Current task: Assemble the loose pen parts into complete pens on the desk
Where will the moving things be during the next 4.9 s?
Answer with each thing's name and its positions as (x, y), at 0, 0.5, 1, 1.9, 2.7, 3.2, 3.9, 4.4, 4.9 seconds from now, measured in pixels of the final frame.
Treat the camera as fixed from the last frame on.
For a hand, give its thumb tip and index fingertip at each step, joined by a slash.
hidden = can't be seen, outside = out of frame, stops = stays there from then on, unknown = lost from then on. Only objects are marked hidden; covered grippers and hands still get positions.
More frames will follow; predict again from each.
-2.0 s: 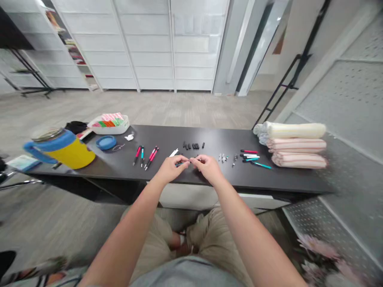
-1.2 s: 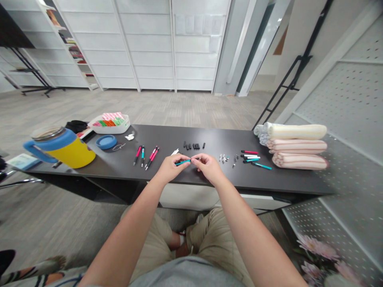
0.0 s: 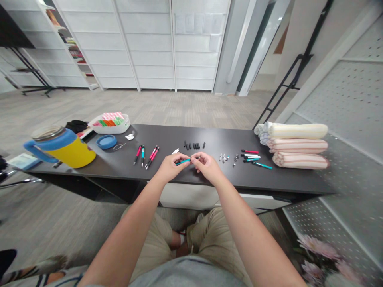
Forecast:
black pen grip sleeve: (204, 145) (204, 145) (204, 145) (203, 145) (201, 151) stops
right hand: (192, 159)/(191, 159) (192, 160)/(191, 160) (193, 160)/(192, 160) (205, 147)/(205, 143) (206, 154)/(204, 149) (209, 151)/(204, 151) (208, 151)/(205, 151) stops

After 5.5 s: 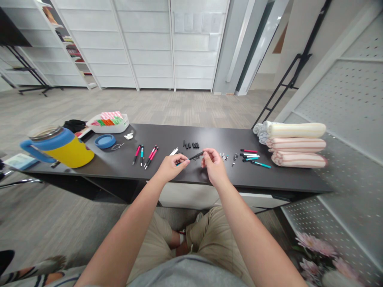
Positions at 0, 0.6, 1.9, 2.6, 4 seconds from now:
right hand: (204, 153)/(203, 152) (198, 157)/(199, 151) (200, 155)/(200, 152) (202, 156)/(207, 152) (198, 159)/(203, 152)

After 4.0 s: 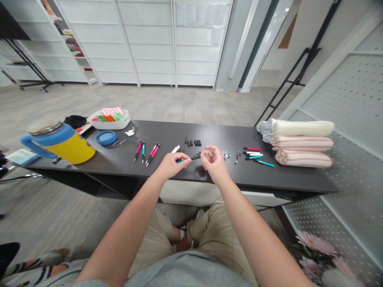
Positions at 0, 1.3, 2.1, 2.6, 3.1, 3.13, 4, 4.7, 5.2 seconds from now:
right hand: (201, 156)/(206, 150) (197, 160)/(199, 155) (195, 161)/(197, 156) (195, 160)/(198, 152) (199, 159)/(203, 152) (199, 159)/(203, 152) (196, 162)/(199, 155) (195, 162)/(197, 155) (198, 160)/(200, 154)

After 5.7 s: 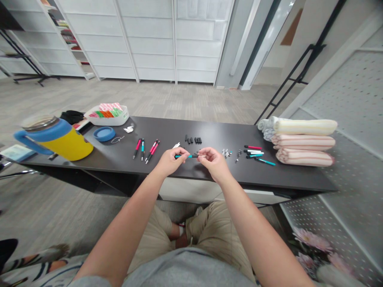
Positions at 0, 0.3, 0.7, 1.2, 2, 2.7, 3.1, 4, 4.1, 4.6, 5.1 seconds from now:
teal pen barrel: (184, 156) (184, 157) (185, 156) (189, 152) (173, 145) (175, 146) (175, 146) (171, 143) (174, 145) (177, 146) (181, 147)
black pen grip sleeve: (195, 156) (195, 157) (196, 156) (200, 153) (181, 151) (183, 151) (183, 152) (179, 145) (183, 149) (187, 151) (191, 152)
silver pen tip cone: hidden hidden hidden hidden hidden hidden (238, 158) (244, 155) (238, 156) (198, 155) (198, 155)
left hand: (188, 155)/(188, 157) (188, 155)/(188, 158) (189, 155)/(188, 156) (187, 153)/(185, 149) (172, 140)/(168, 137) (173, 142)/(168, 139) (173, 142)/(167, 139) (168, 140)/(163, 139) (172, 141)/(166, 138) (174, 142)/(168, 140) (178, 144)/(170, 141)
right hand: (197, 157)/(200, 153) (197, 158)/(199, 154) (198, 157)/(200, 152) (202, 154)/(205, 151) (232, 157)/(231, 157) (241, 157)/(239, 156) (240, 158)/(239, 158) (245, 155)/(245, 155) (239, 157)/(239, 155) (199, 156)/(199, 154) (199, 157)/(199, 155)

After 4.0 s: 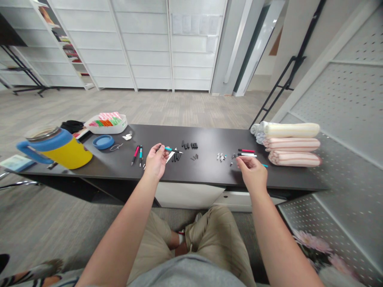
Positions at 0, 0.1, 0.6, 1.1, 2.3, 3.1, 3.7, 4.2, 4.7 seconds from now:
teal pen barrel: (168, 149) (171, 151) (174, 151) (177, 153) (181, 155) (181, 155) (183, 156) (182, 153) (186, 152)
black pen grip sleeve: (175, 151) (179, 155) (183, 156) (187, 157) (191, 158) (190, 159) (193, 159) (191, 159) (196, 157)
silver pen tip cone: (237, 159) (231, 159) (194, 159) (194, 160) hidden hidden hidden hidden hidden
left hand: (165, 146)/(160, 145) (169, 147)/(163, 145) (171, 148)/(165, 146) (175, 150)/(168, 147) (178, 153)/(172, 150) (178, 153)/(173, 151) (179, 155)/(175, 152) (175, 150)/(173, 148) (179, 149)/(180, 148)
right hand: (238, 158)/(239, 158) (232, 160)/(233, 159) (195, 160)/(195, 158) (195, 162)/(195, 160) (196, 159)/(193, 167) (195, 160)/(195, 170) (198, 157)/(199, 169) (194, 161)/(193, 169) (202, 156)/(199, 167)

